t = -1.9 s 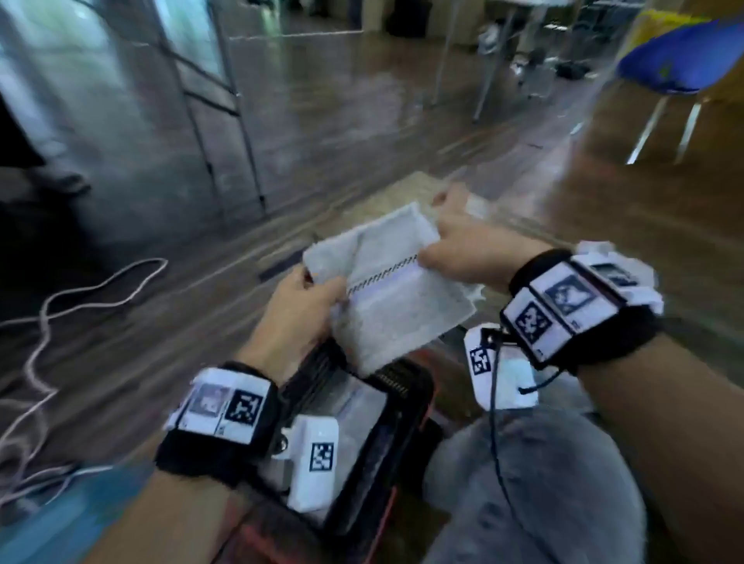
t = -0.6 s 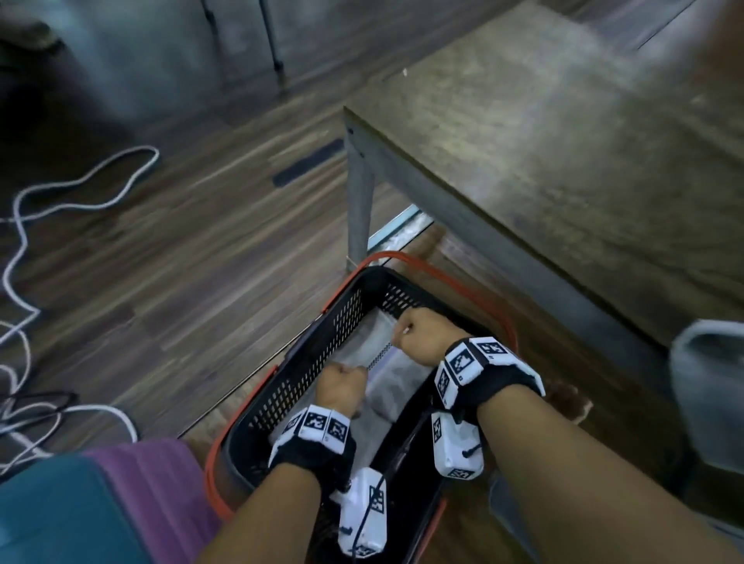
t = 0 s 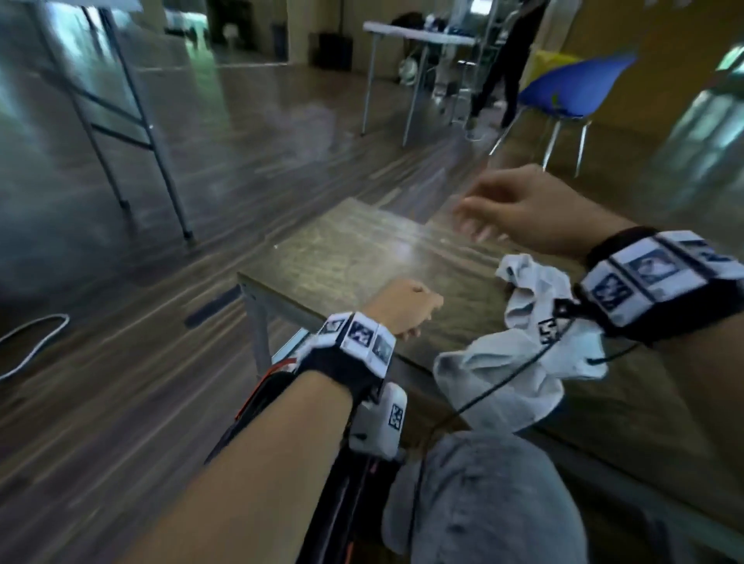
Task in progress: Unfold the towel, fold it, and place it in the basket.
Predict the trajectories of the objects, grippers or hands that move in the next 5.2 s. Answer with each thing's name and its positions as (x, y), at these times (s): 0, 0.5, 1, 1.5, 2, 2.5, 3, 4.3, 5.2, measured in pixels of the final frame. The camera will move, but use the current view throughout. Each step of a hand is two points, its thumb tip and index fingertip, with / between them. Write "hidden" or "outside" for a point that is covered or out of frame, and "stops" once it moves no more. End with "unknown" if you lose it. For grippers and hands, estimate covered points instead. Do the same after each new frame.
white towel with checkered stripe: (517, 355) (553, 345) (660, 367) (706, 361) (703, 366) (672, 344) (633, 320) (594, 346) (633, 384)
left hand: (438, 302)/(432, 315) (525, 375)/(515, 360) (696, 314)/(686, 333) (711, 282)/(701, 301) (697, 320)/(694, 330) (625, 304)/(624, 303) (569, 264)/(564, 265) (530, 304)/(522, 308) (601, 376)/(590, 373)
right hand: (460, 204)/(459, 217) (623, 342)/(618, 349) (664, 381)/(704, 328) outside (732, 368)/outside (739, 370)/(743, 355) (680, 347)/(730, 339) (684, 357)/(690, 376) (663, 394)/(673, 409)

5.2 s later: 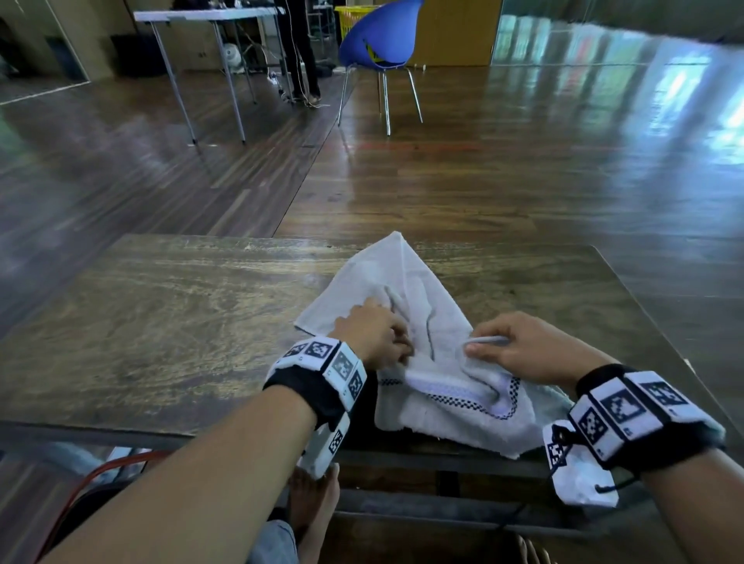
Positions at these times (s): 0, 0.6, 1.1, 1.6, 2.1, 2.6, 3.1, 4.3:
white towel with checkered stripe: (432, 349) (480, 368) (491, 199) (443, 191) (418, 203) (406, 222) (412, 264) (438, 332)
left hand: (412, 347)/(405, 347) (462, 316)/(443, 320) (390, 168)/(391, 162) (350, 150)/(355, 150) (341, 176)/(346, 182) (323, 187)/(327, 192) (326, 253)/(317, 267) (367, 339)/(354, 339)
right hand: (460, 348)/(468, 363) (471, 309)/(487, 328) (600, 172)/(591, 173) (542, 194)/(544, 172) (517, 182)/(522, 162) (497, 211)/(496, 193) (526, 262)/(514, 261) (511, 357)/(506, 354)

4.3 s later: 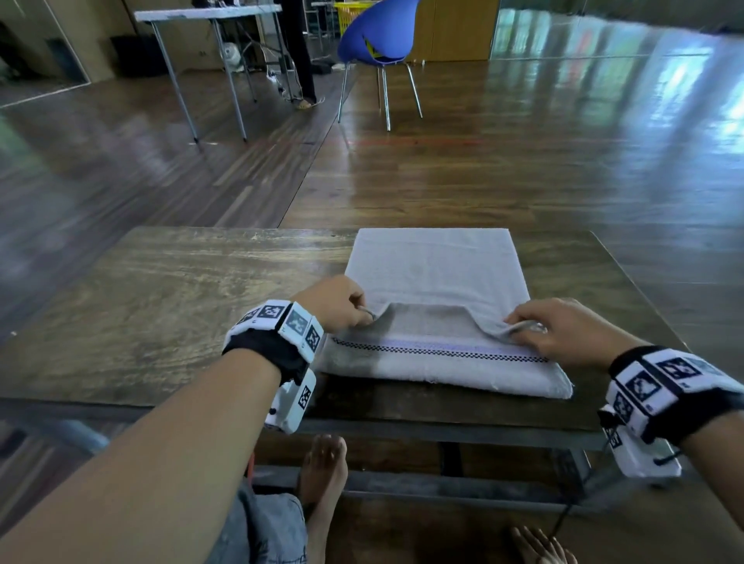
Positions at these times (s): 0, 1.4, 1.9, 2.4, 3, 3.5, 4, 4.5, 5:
white towel with checkered stripe: (439, 312) (446, 337) (449, 359) (451, 350) (446, 345) (449, 343) (457, 345) stops
left hand: (372, 319)/(359, 320) (361, 294)/(356, 296) (362, 292)/(349, 299) (367, 297)/(361, 303) (364, 284)/(361, 293) (370, 285)/(358, 289) (395, 292)/(380, 302) (379, 288)/(379, 293) (380, 266)/(379, 274)
right hand: (510, 334)/(506, 332) (520, 305)/(514, 307) (536, 298)/(538, 306) (526, 303)/(525, 312) (521, 296)/(519, 303) (528, 288)/(525, 298) (530, 300)/(528, 306) (552, 288)/(544, 295) (550, 288)/(545, 283)

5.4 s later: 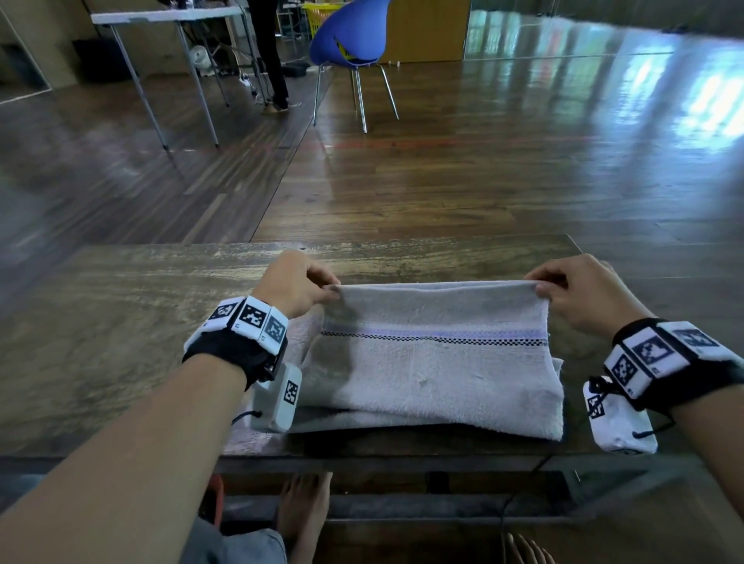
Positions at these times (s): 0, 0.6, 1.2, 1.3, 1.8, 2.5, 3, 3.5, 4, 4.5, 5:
white towel with checkered stripe: (430, 358) (417, 292) (421, 324) (428, 333) (438, 370) (451, 276) (438, 319) (440, 320) (441, 342) (435, 354) (434, 357)
left hand: (341, 298)/(342, 289) (302, 204)/(297, 200) (316, 362)/(313, 347) (307, 386)/(307, 374) (335, 328)/(328, 327) (343, 245)/(342, 238) (337, 332)/(321, 337) (332, 320)/(314, 318) (397, 345)/(374, 357) (432, 388)/(429, 319) (399, 403)/(386, 317)
right hand: (535, 286)/(524, 287) (560, 194)/(557, 190) (561, 349)/(557, 350) (565, 367)/(562, 366) (540, 334)/(544, 338) (574, 245)/(573, 241) (550, 337)/(559, 342) (561, 332)/(575, 355) (499, 349)/(512, 372) (427, 374)/(421, 331) (475, 389)/(500, 322)

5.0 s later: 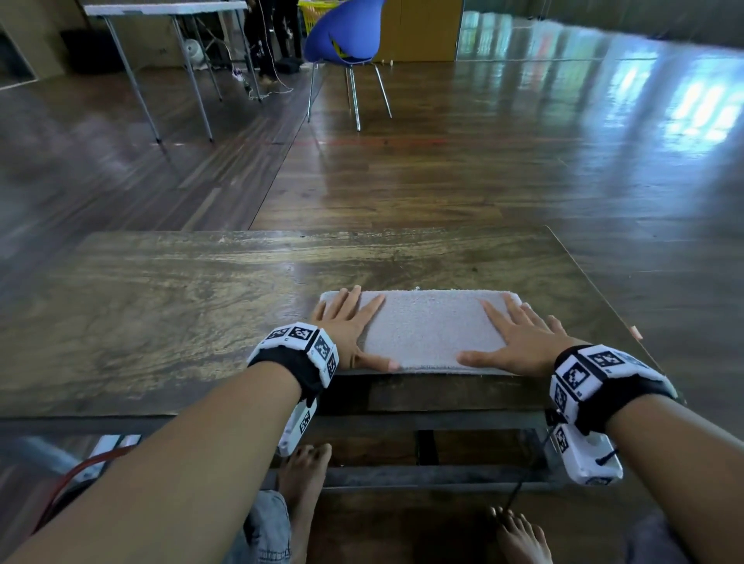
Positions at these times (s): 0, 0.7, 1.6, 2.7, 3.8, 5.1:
white towel with checkered stripe: (424, 330) (429, 328) (434, 306) (432, 329) (417, 340) outside
left hand: (394, 369)/(382, 296) (378, 344)/(389, 334) (402, 281)/(387, 297) (412, 297)/(388, 303) (417, 338)/(410, 298) outside
right hand: (460, 354)/(484, 301) (454, 339)/(453, 313) (456, 319)/(459, 321) (470, 305)/(489, 309) (419, 341)/(427, 301) (20, 279)/(14, 202)

